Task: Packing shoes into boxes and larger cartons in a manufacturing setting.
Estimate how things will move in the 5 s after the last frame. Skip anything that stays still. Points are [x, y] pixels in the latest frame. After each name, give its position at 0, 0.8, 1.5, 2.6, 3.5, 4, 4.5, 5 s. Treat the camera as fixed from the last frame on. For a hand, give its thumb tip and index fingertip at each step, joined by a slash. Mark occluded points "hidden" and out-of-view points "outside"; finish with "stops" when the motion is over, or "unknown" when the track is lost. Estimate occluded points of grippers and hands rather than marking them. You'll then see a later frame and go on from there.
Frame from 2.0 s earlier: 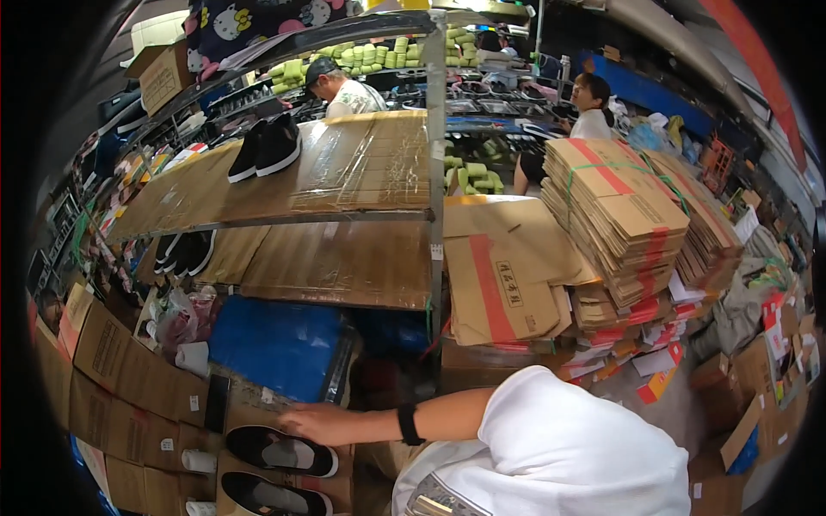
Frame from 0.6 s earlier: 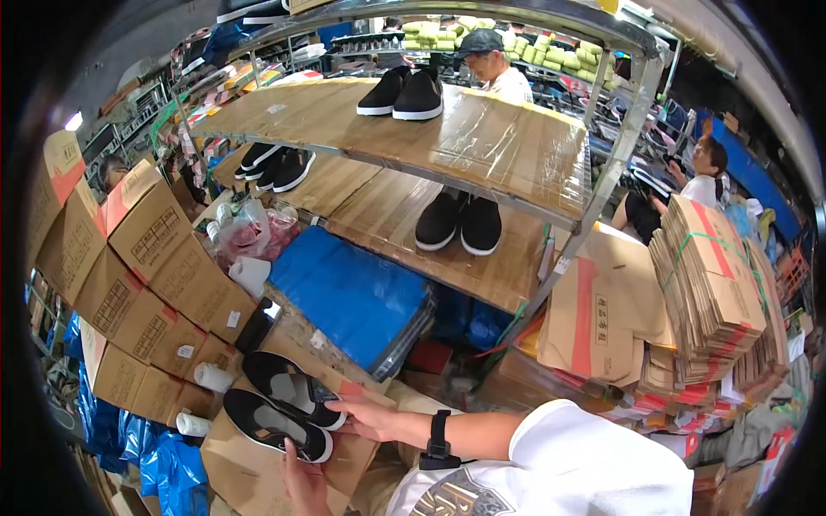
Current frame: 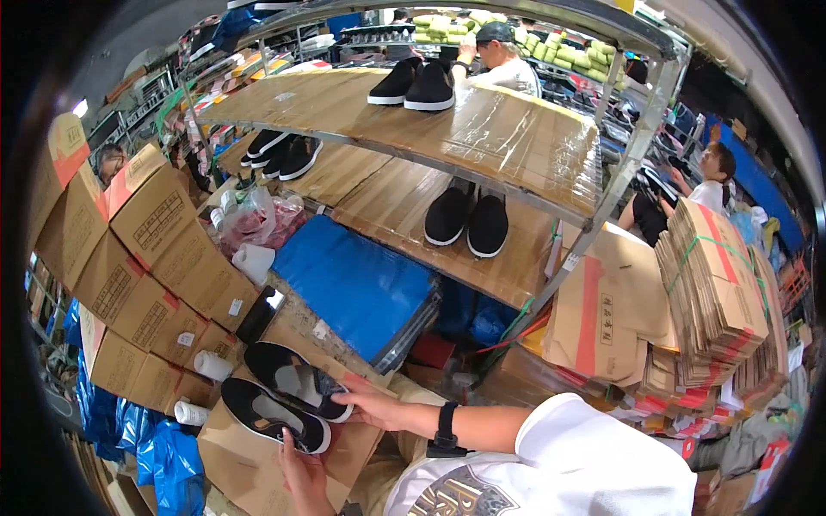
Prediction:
black slip-on shoe with white sole edge: [297, 381] [273, 386] [260, 401] [433, 317] [404, 341] [409, 330] hidden hidden
black slip-on shoe with white sole edge: [275, 414] [273, 418] hidden hidden hidden [409, 356] hidden hidden
blue plastic mailer bag: [355, 286] [355, 286] [355, 286] [331, 277] [363, 273] [353, 282] [375, 293] [342, 299]
left hand: [284, 433]/[287, 422] [297, 423]/[301, 416] [287, 419]/[282, 407] [384, 326]/[378, 322] [372, 333]/[356, 318] [383, 358]/[374, 363] [414, 378]/[420, 384] [367, 376]/[381, 378]
right hand: [334, 398]/[327, 390] [329, 408]/[308, 378] [319, 447]/[307, 410] [477, 360]/[462, 339] [423, 352]/[415, 353] [414, 322]/[406, 327] [398, 290]/[384, 300] [342, 309]/[339, 311]

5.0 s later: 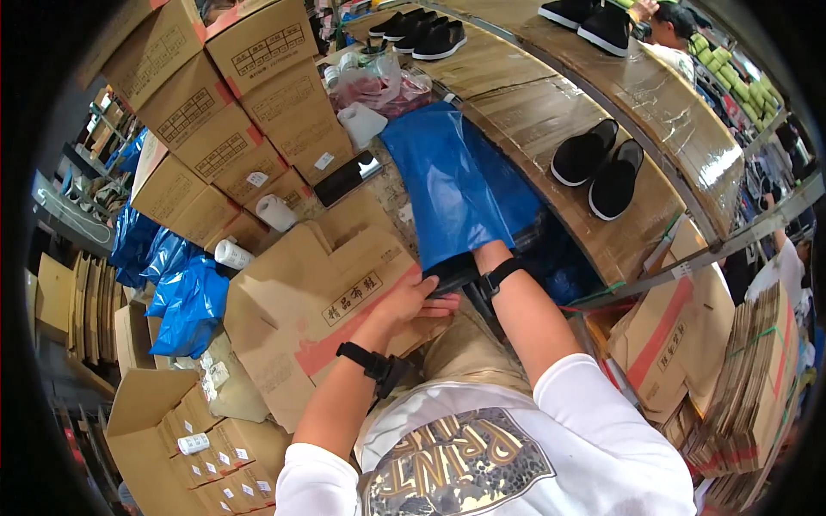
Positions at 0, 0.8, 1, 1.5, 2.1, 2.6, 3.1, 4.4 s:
blue plastic mailer bag: [445, 187] [440, 197] [441, 206] [434, 179] [240, 230] [209, 360] [213, 348] [213, 348]
flattened cardboard box with red stripe: [329, 313] [329, 313] [329, 313] [329, 313] [329, 313] [329, 313] [329, 302] [361, 283]
left hand: [436, 274]/[448, 283] [409, 289]/[419, 276] [385, 278]/[374, 235] [402, 218]/[394, 218] [276, 382]/[282, 369] [221, 390]/[230, 376] [257, 377]/[255, 369] [278, 376]/[275, 364]
right hand: [442, 197]/[437, 198] [537, 353]/[535, 352] [543, 301]/[533, 274] [464, 203]/[465, 218] [281, 278]/[286, 207] [223, 363]/[210, 362] [303, 294]/[289, 263] [455, 265]/[474, 229]

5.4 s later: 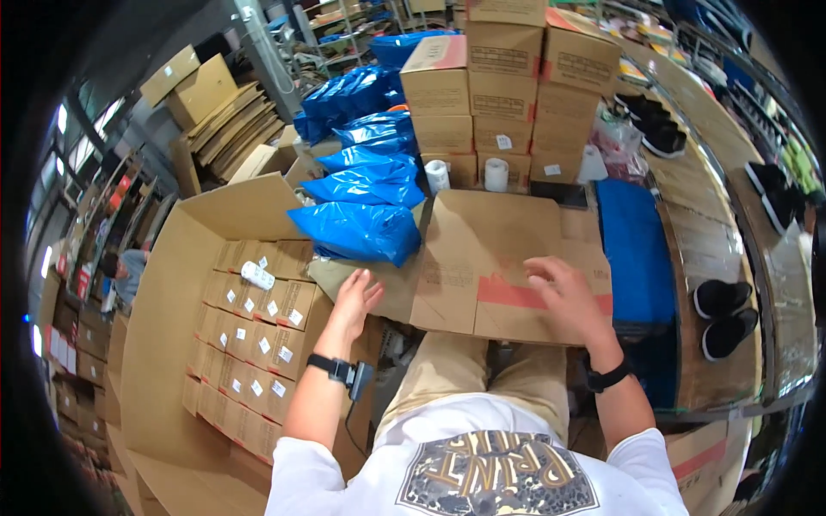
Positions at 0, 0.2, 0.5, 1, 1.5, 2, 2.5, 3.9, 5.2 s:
blue plastic mailer bag: [359, 231] [359, 231] [364, 228] [363, 238] [362, 253] [362, 259] [358, 252] [437, 260] hidden
blue plastic mailer bag: [364, 186] [364, 186] [364, 186] [364, 186] [366, 209] [366, 213] [362, 211] [483, 253] hidden
blue plastic mailer bag: [365, 159] [365, 159] [365, 159] [365, 159] [360, 181] [358, 185] [358, 187] [516, 238] outside
blue plastic mailer bag: [377, 130] [377, 130] [377, 130] [373, 128] [359, 154] [356, 159] [346, 161] [540, 217] hidden
left hand: [365, 269]/[365, 267] [362, 247]/[356, 249] [371, 250]/[366, 249] [373, 259]/[361, 265] [376, 263]/[365, 267] [376, 266]/[358, 273] [364, 247]/[361, 253] [452, 286]/[408, 257] unknown
right hand: [538, 278]/[534, 261] [476, 250]/[472, 236] [385, 157]/[386, 151] [384, 149]/[386, 141] [360, 174]/[382, 149] [364, 179]/[385, 148] [360, 186]/[385, 157] [548, 262]/[579, 237] unknown

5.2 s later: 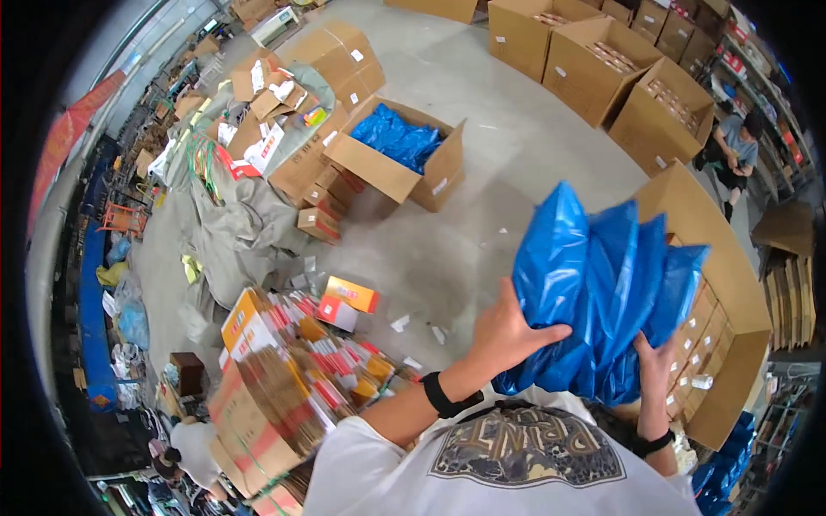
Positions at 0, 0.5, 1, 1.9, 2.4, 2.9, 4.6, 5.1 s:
blue plastic mailer bag: [549, 284] [389, 153] [363, 106] [387, 120] hidden hidden hidden hidden
blue plastic mailer bag: [604, 297] [422, 158] [381, 113] [397, 127] hidden hidden hidden hidden
blue plastic mailer bag: [641, 303] [453, 165] [396, 123] [412, 134] hidden hidden hidden hidden
blue plastic mailer bag: [674, 299] [474, 145] [408, 115] [425, 140] hidden hidden hidden hidden
left hand: [570, 334]/[519, 280] [403, 156]/[373, 156] [364, 107]/[353, 104] [361, 125]/[365, 109] [468, 232]/[483, 238] [576, 325]/[586, 336] [674, 453]/[673, 451] [683, 505]/[682, 503]
right hand: [640, 328]/[669, 310] [458, 169]/[492, 160] [391, 123]/[419, 128] [391, 143]/[409, 144] [476, 329]/[481, 333] [442, 420]/[439, 418] outside outside

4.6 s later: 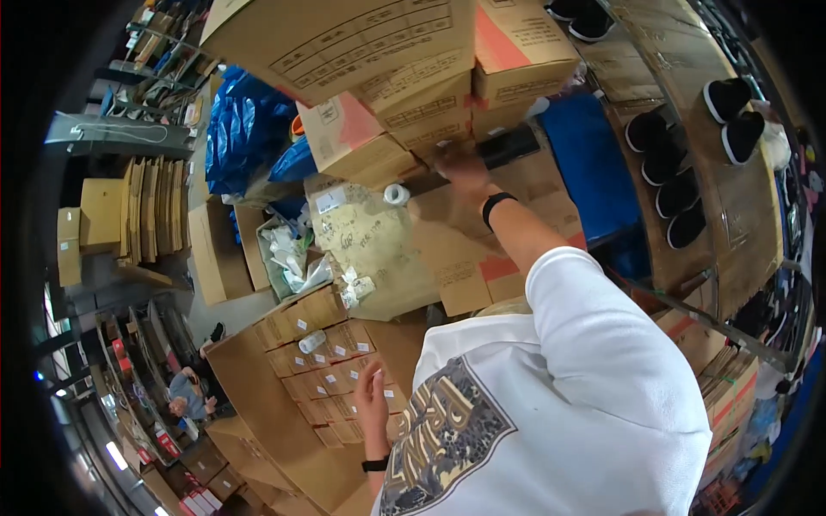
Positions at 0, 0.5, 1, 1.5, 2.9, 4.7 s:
white label roll: hidden [439, 198] [460, 299] [452, 326] [384, 303] [386, 320]
small white printed label: hidden hidden hidden hidden [421, 109] [434, 139]
left hand: [382, 373]/[380, 361] [368, 335]/[365, 312] [442, 344]/[419, 284] [449, 337]/[440, 302] [360, 325]/[352, 300] [388, 317]/[377, 291]
right hand: [448, 167]/[439, 158] [460, 200]/[465, 192] [488, 299]/[485, 293] [473, 330]/[470, 312] [433, 116]/[436, 126] [398, 316]/[376, 300]

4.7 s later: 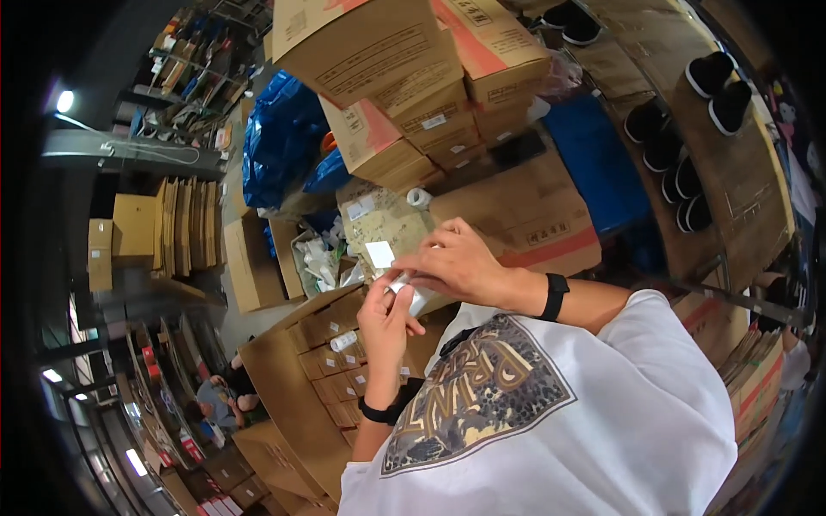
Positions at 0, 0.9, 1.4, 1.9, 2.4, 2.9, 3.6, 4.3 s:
white label roll: [407, 292] [355, 300] [363, 281] [376, 285] [372, 290] [382, 287] [386, 301] [404, 269]
small white printed label: hidden [432, 154] [392, 97] stops
small white printed label: hidden hidden hidden hidden hidden [412, 266] [407, 52] [408, 41]
left hand: [408, 286]/[399, 267] [307, 322]/[336, 302] [354, 307]/[339, 283] [370, 308]/[355, 288] [368, 305]/[353, 284] [372, 300]/[364, 283] [370, 301]/[364, 285] [385, 274]/[383, 259]
right hand: [417, 284]/[396, 265] [439, 160]/[443, 163] [389, 275]/[387, 238] [398, 261]/[392, 251] [396, 271]/[382, 251] [412, 268]/[406, 256] [404, 57]/[412, 24] [431, 261]/[428, 236]

